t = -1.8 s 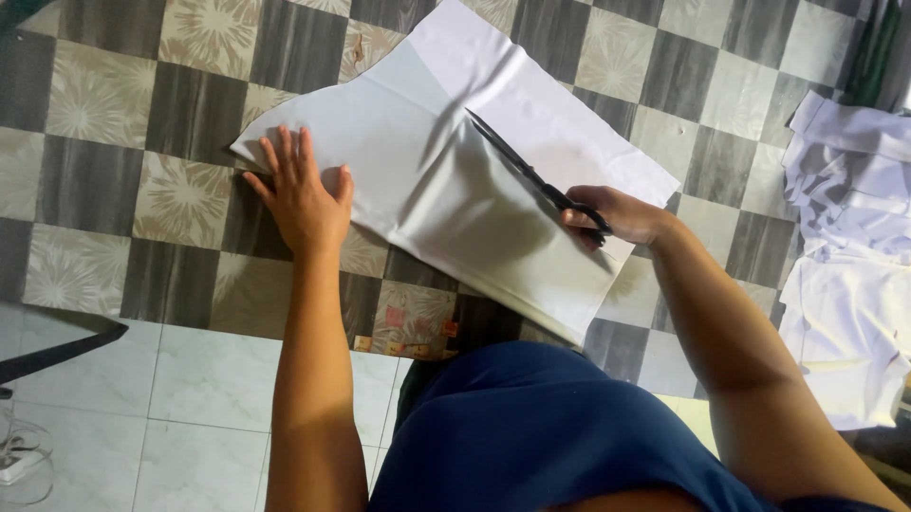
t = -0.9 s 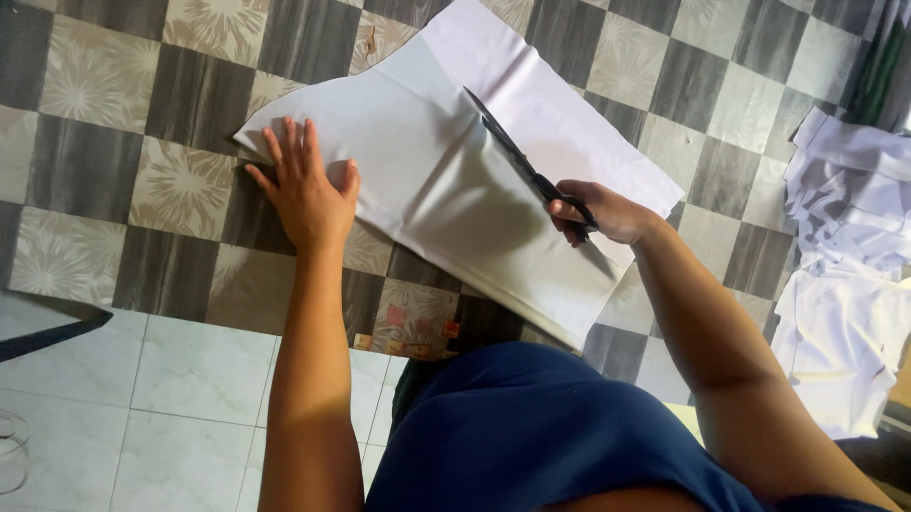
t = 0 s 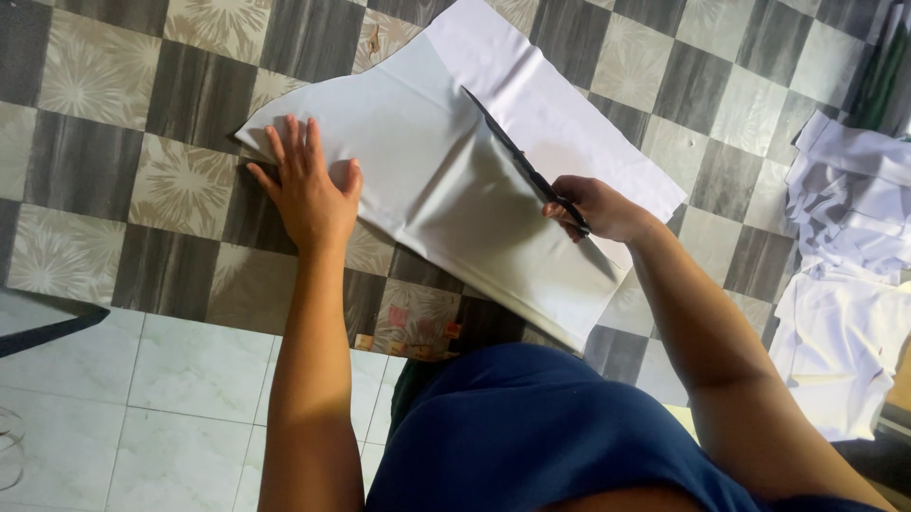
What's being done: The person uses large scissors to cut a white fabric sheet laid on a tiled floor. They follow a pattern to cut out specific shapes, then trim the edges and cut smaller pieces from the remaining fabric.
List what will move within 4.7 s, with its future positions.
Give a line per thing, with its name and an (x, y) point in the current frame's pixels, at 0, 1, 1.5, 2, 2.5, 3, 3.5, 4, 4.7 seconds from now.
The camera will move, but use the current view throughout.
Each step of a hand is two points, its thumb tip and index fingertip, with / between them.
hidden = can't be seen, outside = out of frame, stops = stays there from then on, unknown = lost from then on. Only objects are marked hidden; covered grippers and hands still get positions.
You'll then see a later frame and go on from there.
large black scissors: (532, 172) (509, 154) (504, 152) (489, 134) (488, 132) (481, 120) (630, 153) (721, 202) (713, 362)
light gray fabric pattern piece: (434, 181) (434, 181) (434, 181) (434, 181) (434, 181) (434, 181) (434, 181) (441, 199) (438, 185)
white fabric strip: (561, 117) (561, 117) (561, 117) (561, 117) (561, 117) (561, 117) (561, 117) (619, 169) (662, 176)
left hand: (351, 165)/(311, 124) (351, 167)/(311, 125) (352, 166)/(311, 124) (353, 167)/(312, 125) (353, 166)/(313, 124) (354, 167)/(313, 122) (353, 168)/(317, 125) (491, 267)/(480, 226) (641, 261)/(664, 241)
right hand: (537, 209)/(553, 215) (513, 187)/(528, 199) (506, 187)/(520, 200) (489, 164)/(506, 182) (487, 164)/(505, 181) (480, 147)/(495, 160) (607, 210)/(629, 199) (715, 256)/(734, 235) (720, 387)/(701, 393)

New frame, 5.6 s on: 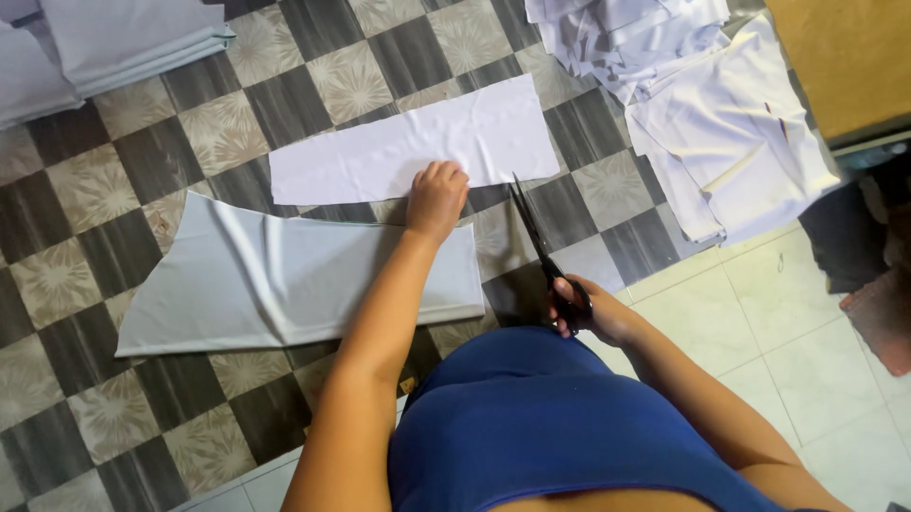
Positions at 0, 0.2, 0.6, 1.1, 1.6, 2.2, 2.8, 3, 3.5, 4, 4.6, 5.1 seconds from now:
large black scissors: (547, 263) (543, 269) (535, 268) (519, 251) (512, 237) (499, 193) (490, 159) (491, 157) (521, 228) (519, 254) (489, 208) (492, 210)
white fabric strip: (417, 148) (416, 147) (415, 149) (417, 148) (414, 146) (414, 146) (414, 146) (414, 146) (424, 141) (450, 134) stops
left hand: (466, 190)/(464, 183) (463, 180)/(460, 179) (462, 178)/(458, 178) (461, 171)/(457, 175) (424, 184)/(425, 168) (357, 206)/(343, 179) (357, 205)/(341, 177) (356, 205)/(342, 176) (361, 204)/(349, 180) (365, 208)/(359, 187) stops
right hand: (551, 280)/(551, 298) (551, 287)/(550, 307) (543, 286)/(539, 305) (521, 266)/(521, 284) (505, 261)/(515, 271) (497, 213)/(505, 229) (490, 173)/(494, 194) (488, 179)/(499, 193) (522, 252)/(536, 259) (522, 281)/(531, 289) (487, 229)/(497, 242) (495, 227)/(503, 244)

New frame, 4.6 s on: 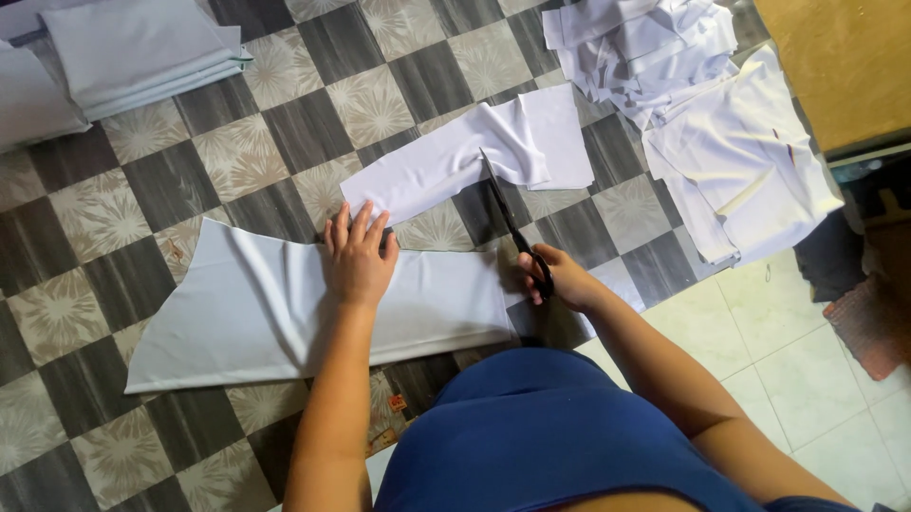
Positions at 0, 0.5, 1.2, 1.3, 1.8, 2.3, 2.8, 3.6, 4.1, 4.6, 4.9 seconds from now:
large black scissors: (517, 235) (521, 237) (565, 268) (559, 276) (516, 233) (519, 236) (499, 183) (520, 279) (480, 248) (478, 239) (460, 217)
left hand: (390, 235)/(385, 215) (389, 235)/(385, 215) (472, 192)/(468, 189) (471, 189)/(466, 188) (470, 190)/(466, 188) (470, 190)/(467, 187) (470, 190)/(467, 188) (417, 215)/(413, 207) stops
right hand: (516, 256)/(524, 268) (526, 255)/(531, 270) (570, 289)/(575, 301) (566, 299)/(570, 310) (522, 251)/(523, 270) (519, 258)/(530, 268) (501, 202)/(512, 220) (531, 298)/(538, 310) (485, 274)/(495, 285) (482, 261)/(493, 271) (465, 237)/(480, 249)

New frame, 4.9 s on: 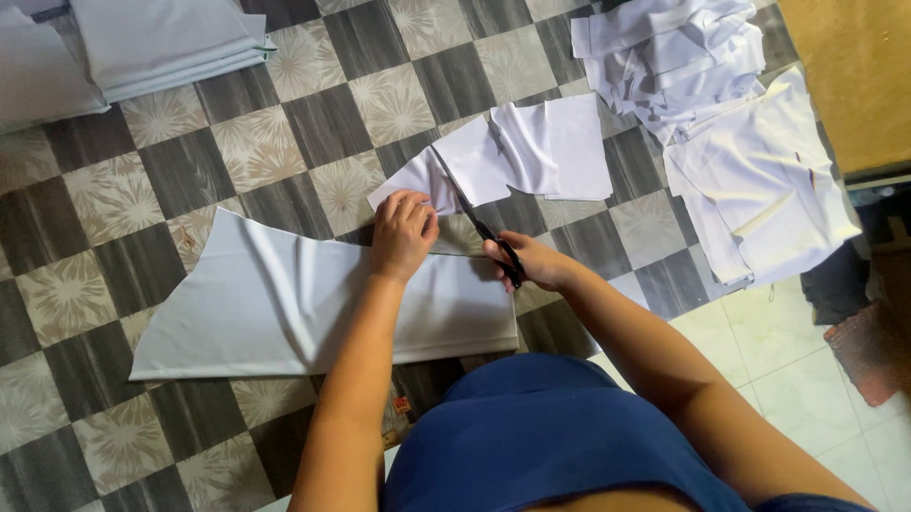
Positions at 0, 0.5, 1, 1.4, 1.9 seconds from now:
large black scissors: (477, 223) (568, 229) (662, 238) (761, 239) (816, 226)
white fabric strip: (492, 159) (504, 157) (555, 151) (614, 129) (726, 19)
left hand: (432, 215)/(429, 214) (421, 202)/(421, 202) (551, 163)/(507, 129) (608, 127)/(619, 101) (725, 34)/outside
right hand: (481, 245)/(495, 257) (571, 270)/(573, 271) (667, 277)/(664, 280) (765, 278)/(756, 278) (819, 263)/(806, 264)

